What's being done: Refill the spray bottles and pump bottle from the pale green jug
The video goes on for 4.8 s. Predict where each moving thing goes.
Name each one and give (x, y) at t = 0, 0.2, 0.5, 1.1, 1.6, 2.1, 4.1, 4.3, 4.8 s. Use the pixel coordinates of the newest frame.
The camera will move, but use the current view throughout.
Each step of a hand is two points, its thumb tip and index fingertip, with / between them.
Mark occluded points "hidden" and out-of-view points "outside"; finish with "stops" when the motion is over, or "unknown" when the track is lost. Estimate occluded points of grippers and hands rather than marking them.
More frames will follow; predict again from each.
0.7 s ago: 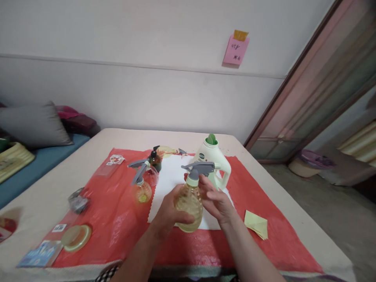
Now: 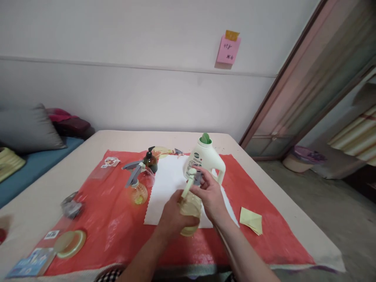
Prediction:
yellow ribbed spray bottle: (190, 212) (190, 206) (193, 219) (194, 227) (193, 223) (187, 213) (248, 188) stops
grey and pale green spray head: (195, 178) (206, 184) (211, 180) (207, 181) (198, 178) (192, 171) (259, 173) stops
yellow ribbed spray bottle: (139, 193) (139, 193) (139, 193) (139, 193) (139, 193) (139, 193) (144, 189) (162, 194) (153, 190)
grey and pale green spray head: (135, 175) (135, 175) (135, 175) (135, 175) (135, 175) (135, 175) (137, 167) (161, 172) (278, 161)
left hand: (198, 221)/(192, 198) (196, 219)/(190, 192) (202, 230)/(201, 200) (193, 237)/(203, 208) (196, 230)/(201, 206) (194, 218)/(187, 185) (154, 190)/(139, 182) (171, 197)/(158, 185) (159, 190)/(149, 182)
right hand: (187, 185)/(193, 169) (188, 185)/(194, 168) (197, 197)/(195, 165) (202, 189)/(196, 165) (203, 186)/(196, 163) (194, 189)/(190, 172) (194, 188)/(189, 183) (177, 197)/(178, 182) (236, 174)/(241, 161)

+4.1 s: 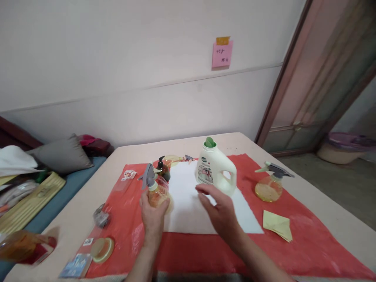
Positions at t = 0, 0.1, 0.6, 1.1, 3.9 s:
yellow ribbed spray bottle: (157, 197) (174, 201) (165, 197) (149, 194) (192, 222)
grey and pale green spray head: (149, 177) (169, 179) (265, 159) (179, 188) (174, 190)
pale green jug: (214, 168) (214, 168) (214, 168) (214, 168) (271, 219)
left hand: (166, 197)/(153, 190) (183, 202)/(170, 192) (171, 196)/(161, 190) (155, 191)/(143, 188) (192, 238)/(196, 208)
right hand: (200, 192)/(196, 188) (185, 202)/(185, 187) (236, 175)/(239, 162) (190, 188)/(184, 180) (264, 232)/(258, 175)

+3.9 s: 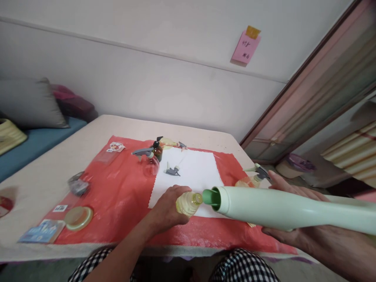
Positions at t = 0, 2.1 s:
right hand: (259, 219)/(269, 172) (266, 215)/(272, 177)

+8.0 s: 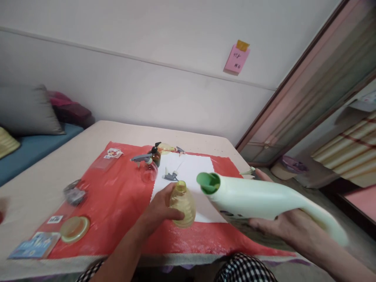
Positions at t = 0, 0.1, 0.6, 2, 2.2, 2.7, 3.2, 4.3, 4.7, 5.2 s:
yellow ribbed spray bottle: (182, 205) (176, 198) (160, 181) (175, 186) (178, 185) (179, 187) (183, 189) (186, 191) (184, 188) (184, 188)
grey and pale green spray head: (171, 177) (171, 177) (171, 177) (236, 160) (244, 163) (227, 164) (225, 168) (202, 172) (202, 168) (195, 167)
pale green jug: (267, 210) (254, 204) (211, 161) (210, 155) stops
left hand: (183, 218)/(186, 192) (178, 205)/(177, 184) (166, 182)/(158, 170) (179, 195)/(175, 177) (180, 195)/(176, 177) (179, 194)/(176, 176) (180, 197)/(180, 178) (182, 199)/(184, 179) (183, 191)/(184, 175) (183, 195)/(180, 176)
right hand: (251, 205)/(256, 169) (241, 200)/(241, 178) (208, 155)/(209, 156) (223, 165)/(224, 159) (228, 170)/(229, 165) (215, 173)/(215, 168) (210, 178)/(212, 173) (196, 181)/(196, 175) (193, 174)/(200, 180) (189, 175)/(191, 172)

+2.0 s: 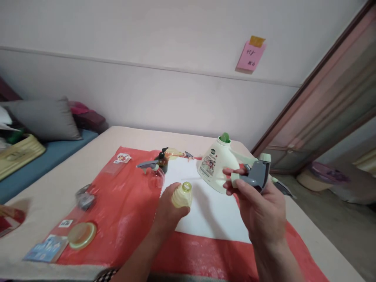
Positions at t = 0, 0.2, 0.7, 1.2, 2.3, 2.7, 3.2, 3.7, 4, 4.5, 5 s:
yellow ribbed spray bottle: (182, 196) (186, 195) (187, 197) (191, 200) (194, 203) (192, 200) (192, 200) (187, 207) (192, 226) (198, 220) (189, 204)
grey and pale green spray head: (254, 174) (264, 180) (239, 178) (237, 182) (212, 185) (212, 180) (205, 178) (195, 170) (198, 173) (207, 173) (200, 174)
left hand: (186, 207)/(182, 186) (187, 207)/(183, 185) (186, 206)/(184, 185) (187, 209)/(188, 187) (189, 212)/(192, 189) (190, 203)/(191, 186) (191, 207)/(188, 186) (196, 207)/(186, 185) (194, 229)/(200, 201) (203, 222)/(195, 183) (197, 204)/(185, 178)
right hand: (237, 178)/(239, 171) (244, 186)/(245, 179) (228, 187)/(228, 180) (221, 193)/(223, 186) (205, 194)/(205, 187) (201, 185)/(210, 192) (197, 187)/(199, 183) (205, 186)/(194, 174) (210, 188)/(199, 174) (216, 182)/(208, 177) (206, 185)/(200, 180)

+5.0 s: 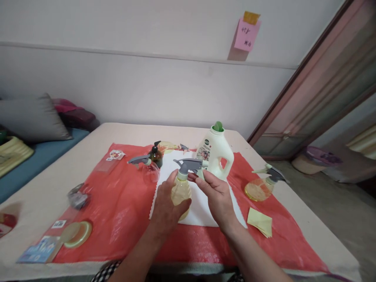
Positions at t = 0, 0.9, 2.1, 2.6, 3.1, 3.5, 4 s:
yellow ribbed spray bottle: (181, 197) (191, 208) (188, 201) (199, 237) (197, 222) (194, 226) (304, 212)
grey and pale green spray head: (190, 166) (192, 170) (193, 167) (210, 175) (206, 174) (205, 178) (359, 204)
left hand: (189, 197)/(176, 172) (200, 209)/(186, 181) (196, 202)/(185, 176) (196, 233)/(200, 184) (202, 220)/(189, 183) (195, 219)/(192, 185) (176, 189)/(173, 182)
right hand: (195, 177)/(189, 172) (188, 181)/(197, 157) (188, 179)/(200, 166) (214, 183)/(205, 168) (203, 185)/(197, 158) (204, 197)/(195, 165) (332, 204)/(360, 196)

